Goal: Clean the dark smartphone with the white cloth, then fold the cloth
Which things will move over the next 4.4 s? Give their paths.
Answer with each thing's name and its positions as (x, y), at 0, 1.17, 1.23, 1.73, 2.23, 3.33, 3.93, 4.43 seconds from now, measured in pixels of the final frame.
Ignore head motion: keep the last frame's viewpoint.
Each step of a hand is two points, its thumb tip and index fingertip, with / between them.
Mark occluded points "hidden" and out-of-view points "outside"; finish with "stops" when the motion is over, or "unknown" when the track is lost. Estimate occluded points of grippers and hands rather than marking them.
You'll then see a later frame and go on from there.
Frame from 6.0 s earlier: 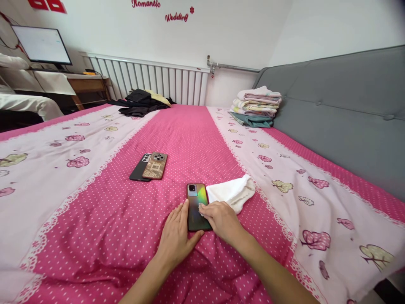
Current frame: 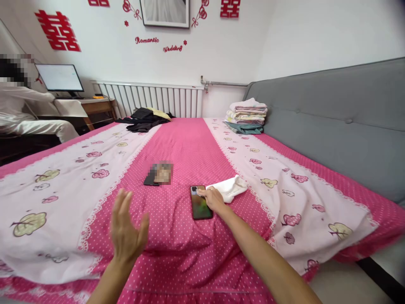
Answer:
right hand: (202, 194)/(196, 193) (202, 213)/(192, 212) (199, 210)/(189, 209) (191, 190)/(187, 190) (193, 197)/(188, 200) (194, 196)/(187, 197) (196, 191)/(190, 193) (196, 190)/(191, 189)

